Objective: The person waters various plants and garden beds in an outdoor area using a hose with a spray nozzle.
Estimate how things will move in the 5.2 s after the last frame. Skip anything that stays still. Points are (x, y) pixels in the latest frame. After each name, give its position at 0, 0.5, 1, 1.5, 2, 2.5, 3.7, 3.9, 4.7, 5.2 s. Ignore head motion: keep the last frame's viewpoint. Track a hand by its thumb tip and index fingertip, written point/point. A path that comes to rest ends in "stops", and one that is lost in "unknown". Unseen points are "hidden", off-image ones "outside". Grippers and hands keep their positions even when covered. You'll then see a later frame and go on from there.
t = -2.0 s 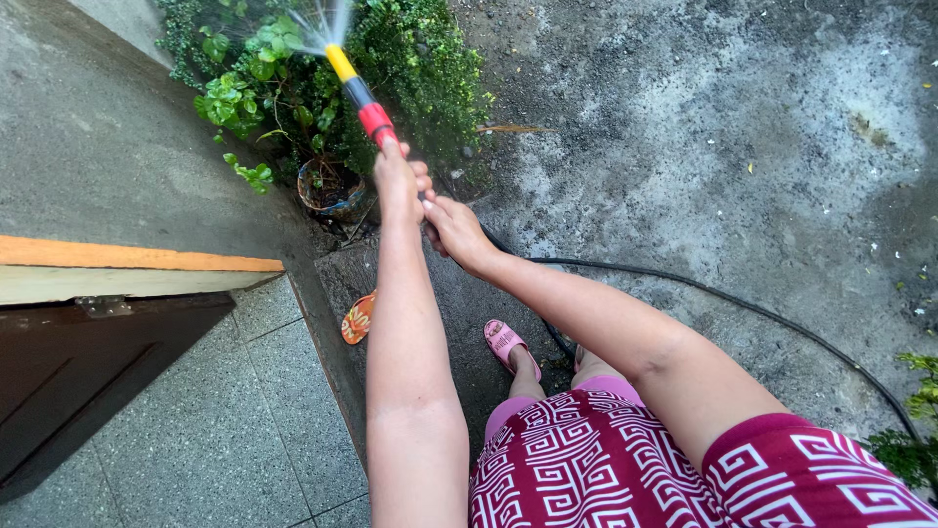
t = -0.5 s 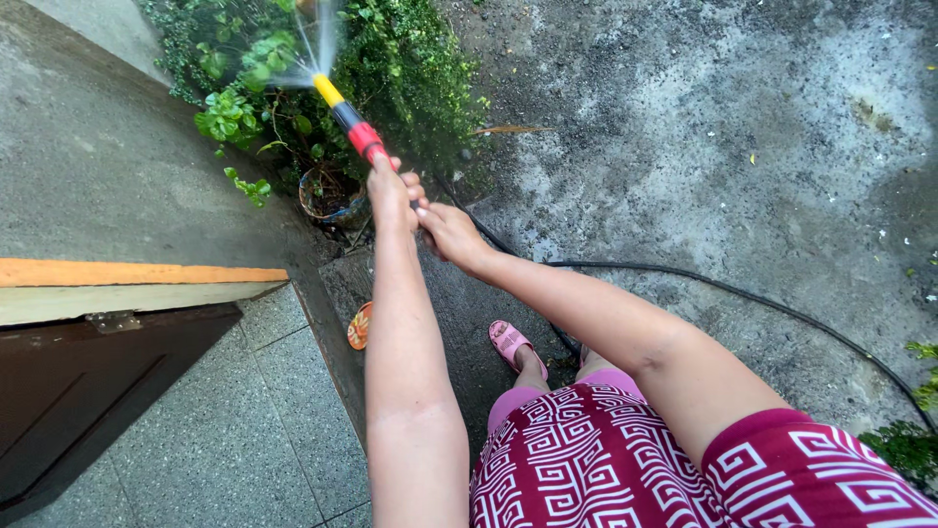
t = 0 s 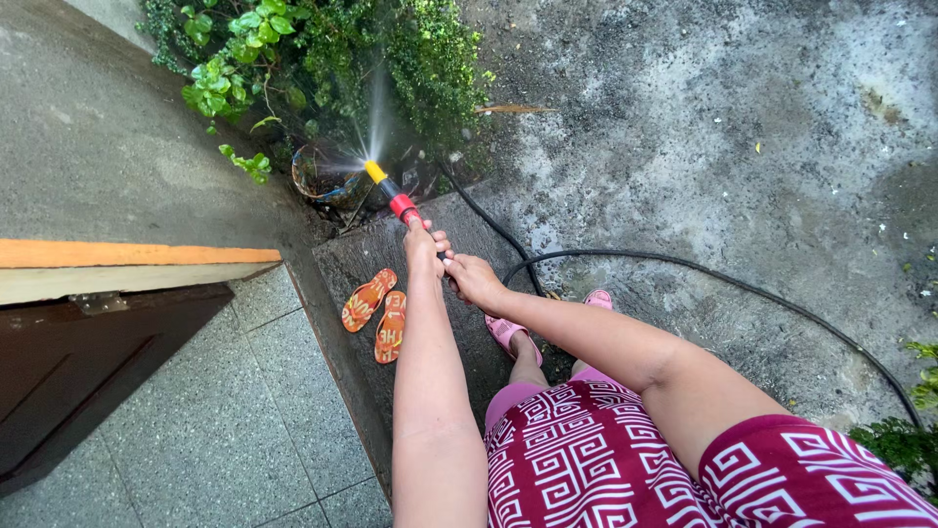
black garden hose with red and yellow spray nozzle: (400, 204) (346, 152) (376, 143) (405, 204) (310, 113) (378, 198) (416, 206) (382, 194) (398, 140) (378, 149)
left hand: (410, 219)/(427, 225) (356, 168)/(381, 177) (387, 162)/(408, 170) (412, 217)/(430, 224) (327, 133)/(353, 137) (392, 211)/(408, 215) (423, 217)/(438, 223) (393, 206)/(411, 214) (408, 159)/(425, 169) (390, 165)/(408, 174)
right hand: (449, 262)/(449, 279) (409, 221)/(414, 241) (434, 217)/(434, 236) (451, 258)/(451, 273) (386, 189)/(389, 206) (428, 248)/(432, 264) (455, 259)/(454, 272) (429, 248)/(430, 263) (444, 215)/(440, 228) (434, 216)/(436, 233)

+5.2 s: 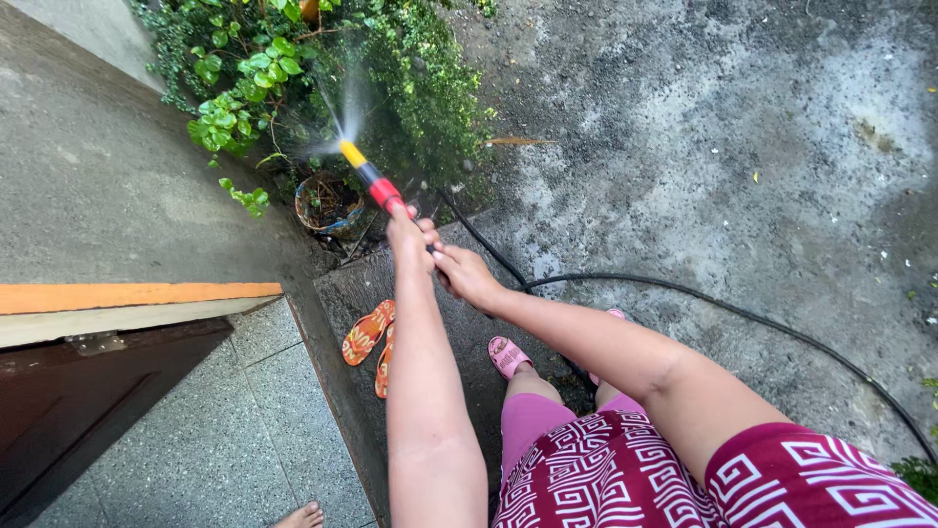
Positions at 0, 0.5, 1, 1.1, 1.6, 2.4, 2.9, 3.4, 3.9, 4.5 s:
black garden hose with red and yellow spray nozzle: (381, 189) (483, 79) outside outside outside outside outside outside outside outside
left hand: (393, 204)/(411, 213) (487, 94)/(502, 108) outside/(837, 3) outside outside/(881, 19) outside outside outside outside outside
right hand: (437, 255)/(439, 271) (535, 158)/(531, 177) (867, 52)/(846, 72) (918, 47)/(892, 67) (918, 52)/(889, 74) outside outside outside outside outside

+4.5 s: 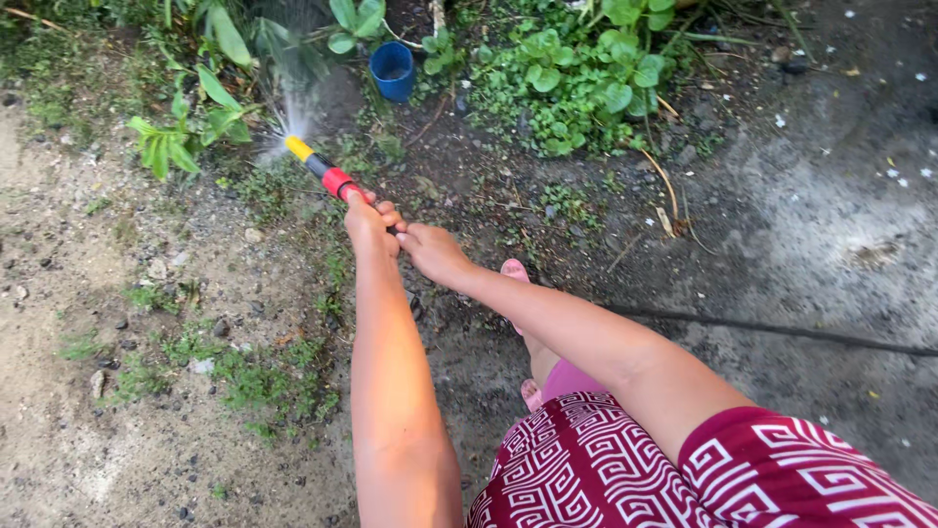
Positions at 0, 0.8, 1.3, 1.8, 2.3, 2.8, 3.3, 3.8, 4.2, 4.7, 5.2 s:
black garden hose with red and yellow spray nozzle: (334, 179) (351, 116) (188, 28) (364, 81) (496, 29) outside outside (511, 133) (528, 92) (536, 24) outside
left hand: (347, 193)/(370, 198) (364, 132)/(380, 138) (209, 51)/(234, 63) (376, 98)/(387, 112) (502, 56)/(506, 75) (483, 13)/(493, 29) (483, 17)/(491, 36) (510, 153)/(510, 172) (527, 116)/(528, 134) (536, 54)/(538, 75) (510, 3)/(518, 24)
right hand: (401, 236)/(405, 243) (394, 152)/(400, 170) (254, 88)/(264, 106) (384, 140)/(383, 143) (489, 103)/(478, 116) (483, 59)/(477, 79) (482, 64)/(473, 81) (493, 180)/(483, 188) (507, 144)/(495, 153) (518, 96)/(506, 104) (507, 57)/(495, 73)

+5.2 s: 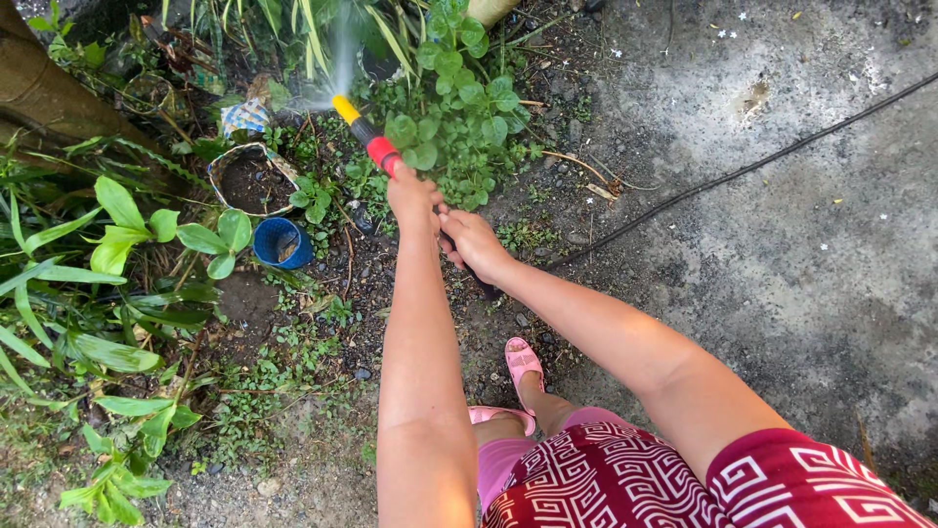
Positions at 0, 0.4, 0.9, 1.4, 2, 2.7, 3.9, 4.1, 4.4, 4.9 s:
black garden hose with red and yellow spray nozzle: (380, 150) (410, 137) (390, 161) (370, 160) (305, 237) (329, 233) (340, 219) (371, 188) (348, 197) (287, 196)
left hand: (398, 161)/(415, 171) (423, 156)/(437, 166) (404, 175)/(420, 185) (385, 176)/(404, 182) (327, 241)/(345, 243) (347, 238)/(364, 241) (357, 225)/(376, 230) (392, 200)/(406, 205) (366, 205)/(384, 209) (310, 202)/(329, 208)
right hand: (443, 216)/(442, 235) (460, 215)/(454, 231) (446, 229)/(444, 245) (432, 228)/(433, 248) (383, 272)/(390, 289) (396, 269)/(403, 287) (409, 261)/(416, 279) (435, 240)/(438, 258) (411, 241)/(417, 260) (349, 233)/(358, 252)

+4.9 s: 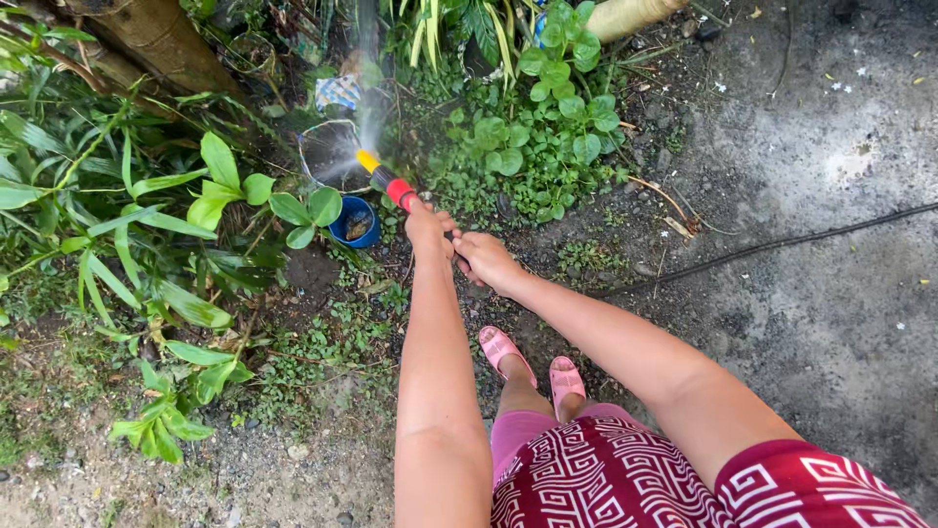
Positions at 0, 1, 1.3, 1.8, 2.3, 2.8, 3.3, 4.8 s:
black garden hose with red and yellow spray nozzle: (399, 191) (377, 178) (417, 143) (470, 94) (527, 47) (535, 107) (531, 95) (631, 153)
left hand: (413, 198)/(429, 206) (391, 191)/(408, 197) (429, 159)/(445, 167) (477, 117)/(490, 126) (529, 73)/(539, 88) (533, 132)/(542, 148) (531, 118)/(538, 135) (631, 174)/(638, 191)
right hand: (456, 240)/(460, 259) (437, 215)/(445, 235) (473, 189)/(478, 207) (519, 151)/(520, 167) (566, 119)/(558, 132) (562, 169)/(559, 177) (565, 161)/(559, 169) (668, 199)/(660, 211)

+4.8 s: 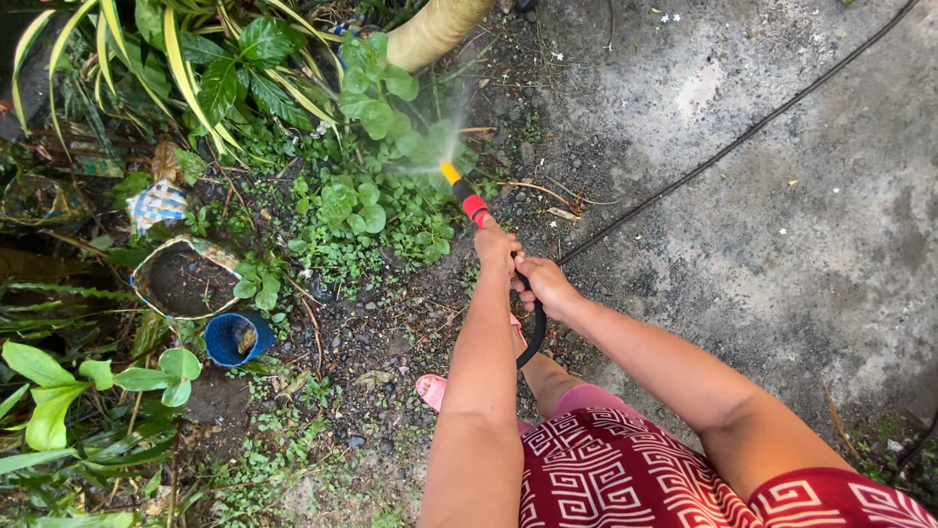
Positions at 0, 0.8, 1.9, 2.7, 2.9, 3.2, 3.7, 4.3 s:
black garden hose with red and yellow spray nozzle: (473, 207) (354, 166) (404, 232) (417, 296) (401, 322) (364, 332) (358, 369) (436, 323)
left hand: (486, 215)/(500, 228) (371, 176)/(391, 183) (426, 235)/(442, 243) (437, 294)/(460, 308) (422, 313)/(444, 325) (391, 327)/(413, 339) (381, 354)/(405, 362) (452, 323)/(470, 341)
right hand: (518, 258)/(515, 275) (422, 222)/(424, 239) (465, 275)/(467, 289) (462, 353)/(463, 368) (444, 381)/(446, 395) (418, 404)/(419, 420) (398, 434)/(402, 452) (468, 391)/(466, 404)

